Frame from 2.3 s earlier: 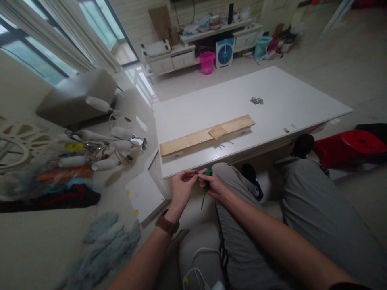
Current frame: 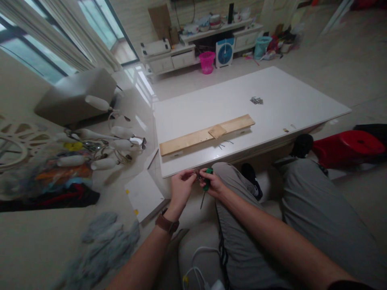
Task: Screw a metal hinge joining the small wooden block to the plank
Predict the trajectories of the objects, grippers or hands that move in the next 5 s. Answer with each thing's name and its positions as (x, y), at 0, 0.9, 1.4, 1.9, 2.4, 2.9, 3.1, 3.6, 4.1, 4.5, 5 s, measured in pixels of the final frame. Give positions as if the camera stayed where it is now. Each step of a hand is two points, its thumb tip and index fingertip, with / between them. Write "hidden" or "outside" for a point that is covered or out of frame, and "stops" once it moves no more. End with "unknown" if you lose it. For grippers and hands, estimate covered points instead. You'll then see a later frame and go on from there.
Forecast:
green-handled screwdriver: (206, 186) (206, 187) (206, 187) (205, 188) (206, 187) (206, 187) (206, 187) (205, 187) (205, 187) (205, 188) (218, 181)
right hand: (199, 173)/(202, 173) (199, 172)/(202, 173) (199, 172)/(202, 173) (199, 174)/(201, 173) (200, 174)/(203, 174) (198, 176)/(199, 173) (197, 177)/(200, 174) (197, 176)/(200, 173) (197, 177)/(200, 174) (197, 178)/(200, 174) (211, 168)/(213, 167)

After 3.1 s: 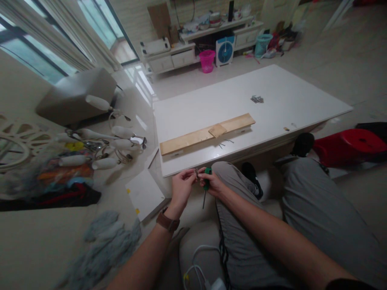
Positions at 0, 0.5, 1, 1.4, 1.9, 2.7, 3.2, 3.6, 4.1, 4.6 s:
green-handled screwdriver: (206, 186) (205, 186) (205, 186) (206, 187) (218, 180) (250, 179) (270, 184) (284, 189) (304, 167) (299, 165)
small metal hinge: (197, 173) (197, 172) (198, 172) (198, 172) (192, 171) (196, 169) (196, 169) (193, 166) (188, 166) (179, 162)
left hand: (199, 174)/(197, 171) (199, 173)/(194, 171) (198, 174)/(197, 172) (199, 174)/(198, 174) (195, 168)/(192, 171) (195, 168)/(194, 170) (197, 168)/(194, 170) (193, 167)/(192, 168) (188, 165)/(188, 167) (178, 162)/(179, 163)
right hand: (198, 176)/(200, 173) (197, 176)/(200, 173) (197, 176)/(200, 173) (197, 177)/(200, 174) (212, 168)/(213, 166) (256, 164)/(256, 165) (282, 169)/(280, 169) (307, 167)/(304, 165) (336, 140)/(328, 139) (325, 140)/(317, 142)

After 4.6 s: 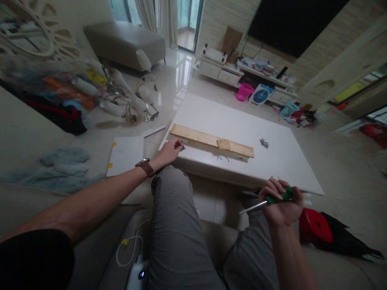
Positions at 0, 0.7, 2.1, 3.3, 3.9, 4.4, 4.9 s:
green-handled screwdriver: (270, 200) (265, 157) (242, 150) stops
small metal hinge: (183, 147) (216, 146) hidden hidden hidden hidden hidden
left hand: (182, 147)/(182, 149) (215, 148)/(214, 147) (213, 163)/(216, 163) (214, 166)/(218, 167) (217, 168)/(223, 166) (218, 167)/(228, 162) (217, 166)/(225, 164)
right hand: (295, 190)/(289, 191) (283, 149)/(278, 152) (241, 143)/(240, 146) (246, 142)/(246, 146) (249, 141)/(248, 145) (249, 141)/(248, 145) (245, 142)/(245, 145)

